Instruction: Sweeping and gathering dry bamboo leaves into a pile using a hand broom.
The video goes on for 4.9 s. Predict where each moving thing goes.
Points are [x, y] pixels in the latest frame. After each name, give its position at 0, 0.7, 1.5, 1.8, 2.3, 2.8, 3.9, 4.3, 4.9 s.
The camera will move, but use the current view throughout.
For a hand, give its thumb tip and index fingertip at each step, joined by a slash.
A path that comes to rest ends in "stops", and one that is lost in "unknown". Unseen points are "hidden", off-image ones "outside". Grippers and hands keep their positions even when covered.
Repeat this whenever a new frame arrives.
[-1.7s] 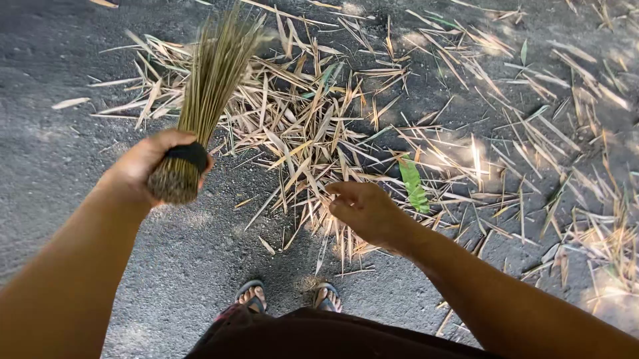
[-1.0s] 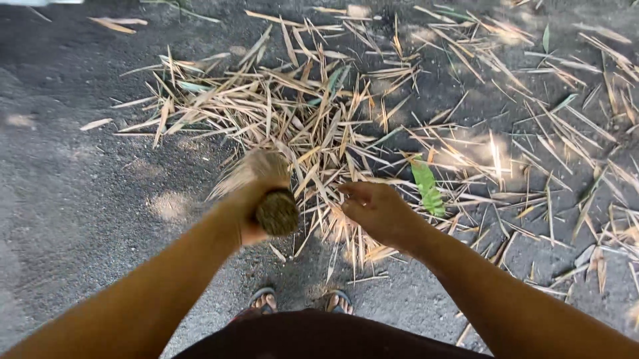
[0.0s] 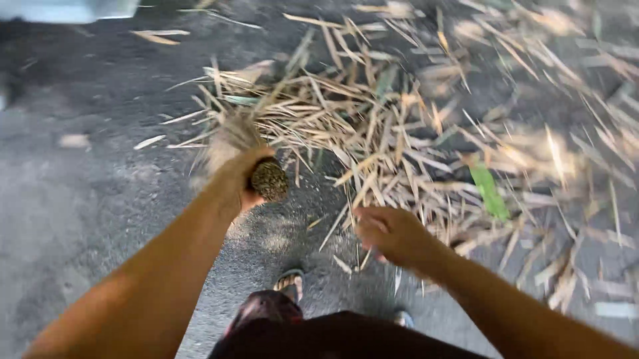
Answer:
stick hand broom with black band: [245, 150] [483, 205] [429, 265] [477, 282] [392, 288] outside outside [296, 233] [341, 312]
pile of dry bamboo leaves: [334, 125] [355, 136] [352, 147] [344, 140] [361, 146] [329, 115] [329, 115] [291, 130] [318, 141]
left hand: [273, 157]/[272, 163] [504, 222]/[512, 251] [436, 287]/[440, 312] [495, 320]/[492, 339] [394, 304]/[400, 325] outside outside [316, 253]/[317, 271] [354, 330]/[356, 351]
right hand: [363, 231]/[358, 212] [474, 253]/[459, 242] [417, 295]/[403, 293] [461, 334]/[458, 299] [378, 318]/[366, 309] outside outside [290, 280]/[278, 273] [325, 349]/[319, 350]

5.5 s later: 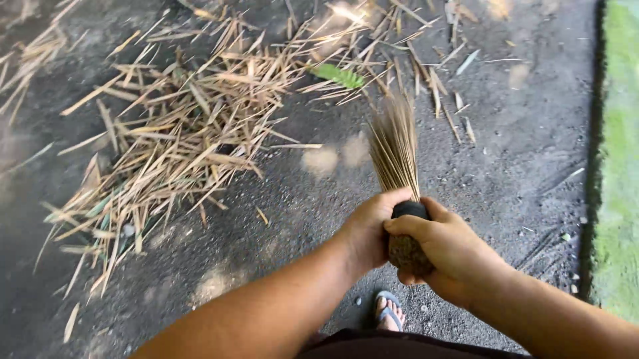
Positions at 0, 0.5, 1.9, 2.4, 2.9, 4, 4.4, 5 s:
stick hand broom with black band: [399, 175] [349, 153] [444, 68] [439, 104] [395, 68] [529, 38] [626, 43] [437, 16]
broad green leaf: [337, 76] [337, 76] [337, 76] [337, 76] [279, 47] [271, 61] stops
pile of dry bamboo leaves: [175, 135] [201, 128] [242, 68] stops
left hand: [408, 189]/[419, 199] [396, 166]/[401, 172] [475, 92]/[457, 100] [365, 78]/[348, 79] [372, 52]/[357, 55] [479, 35]/[456, 29] [460, 43]/[440, 41] [438, 8]/[425, 5]
right hand: [390, 217]/[395, 207] [427, 200]/[393, 180] [477, 128]/[473, 114] [435, 129]/[441, 133] [444, 114]/[448, 96] [583, 85]/[568, 75] [614, 65]/[617, 73] [487, 37]/[476, 35]

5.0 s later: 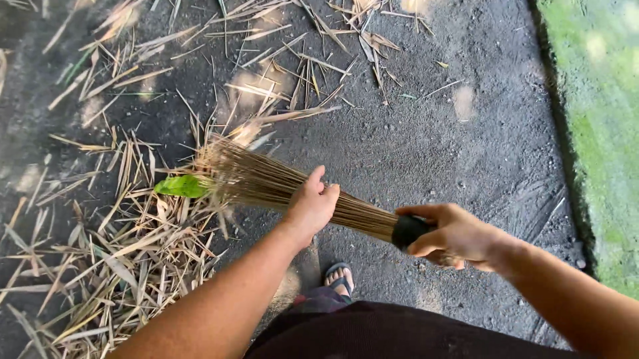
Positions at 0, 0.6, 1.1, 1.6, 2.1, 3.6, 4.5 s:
stick hand broom with black band: [339, 209] [436, 145] [345, 143] [541, 116] [487, 119] [453, 64] outside
left hand: [337, 189]/[321, 170] [296, 186]/[283, 170] [320, 164]/[304, 149] [343, 173]/[327, 160] [443, 126]/[420, 112] [473, 94]/[482, 110] [420, 17]/[399, 33]
right hand: [413, 253]/[399, 216] [443, 171]/[447, 174] [422, 179]/[412, 159] [529, 132]/[535, 143] [569, 152]/[535, 141] [463, 69]/[462, 82] [531, 14]/[533, 16]

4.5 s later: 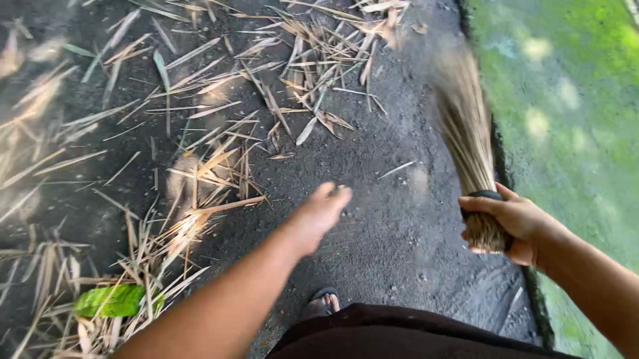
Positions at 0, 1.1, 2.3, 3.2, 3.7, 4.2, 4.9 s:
stick hand broom with black band: [471, 155] [564, 101] [485, 50] [531, 3] [426, 35] [397, 14] [410, 10]
left hand: [350, 191]/[333, 185] [407, 143]/[387, 139] [335, 79]/[321, 77] [452, 19]/[429, 15] [379, 21]/[365, 20] [343, 7]/[329, 7] outside
right hand: [466, 202]/[470, 184] [562, 133]/[556, 132] [487, 75]/[489, 84] [565, 27]/[549, 29] [439, 57]/[434, 59] [458, 23]/[443, 17] [445, 13]/[430, 21]

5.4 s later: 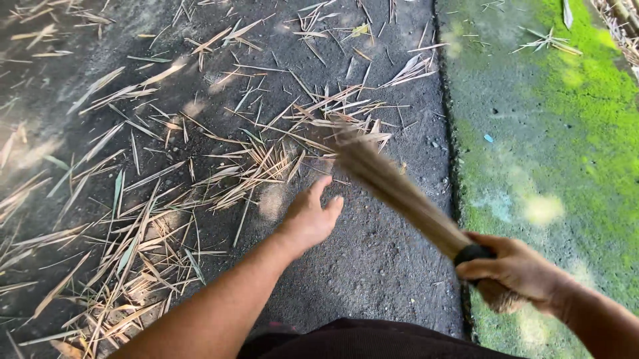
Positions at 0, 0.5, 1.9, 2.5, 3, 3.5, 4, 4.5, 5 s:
stick hand broom with black band: [424, 214] [381, 202] [440, 136] [354, 151] [429, 118] [294, 135] [325, 133] [339, 103] [407, 93]
left hand: [339, 199]/[327, 177] [329, 161]/[322, 149] [352, 113]/[343, 103] [363, 102]/[356, 93] [309, 117]/[303, 110] [316, 110]/[309, 102] [266, 113]/[259, 108] [282, 95]/[275, 89] [327, 90]/[318, 86]
right hand: [460, 274]/[451, 244] [387, 235]/[389, 228] [473, 157]/[472, 155] [407, 179]/[391, 157] [422, 137]/[431, 144] [351, 151]/[337, 128] [341, 148]/[343, 150] [378, 119]/[378, 111] [410, 105]/[413, 111]

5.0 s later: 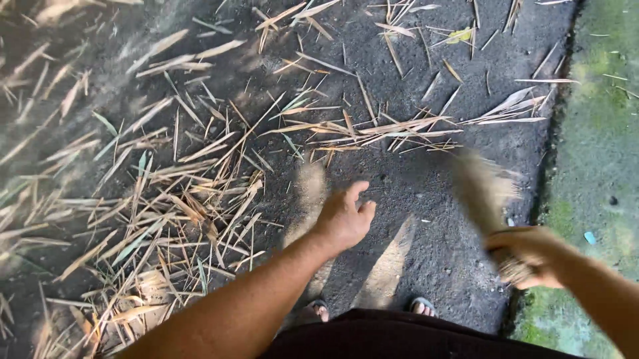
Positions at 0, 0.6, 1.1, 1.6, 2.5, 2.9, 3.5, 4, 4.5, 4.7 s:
stick hand broom with black band: [489, 217] [565, 201] [438, 195] [557, 132] [510, 124] [366, 153] [605, 92] [516, 118] [620, 67] [600, 76]
left hand: [371, 203]/[363, 184] [495, 182]/[483, 159] [462, 130]/[457, 116] [407, 124]/[403, 112] [399, 121]/[392, 109] [384, 109]/[376, 98] [421, 95]/[411, 82] [507, 99]/[493, 85] [508, 91]/[491, 78] [462, 101]/[445, 91]
right hand: [487, 241]/[489, 243] [605, 265]/[604, 239] [464, 236]/[460, 214] [545, 158]/[556, 161] [517, 153]/[519, 151] [423, 177]/[409, 160] [597, 120]/[599, 130] [554, 140]/[538, 136] outside/[637, 94] [591, 91]/[588, 105]

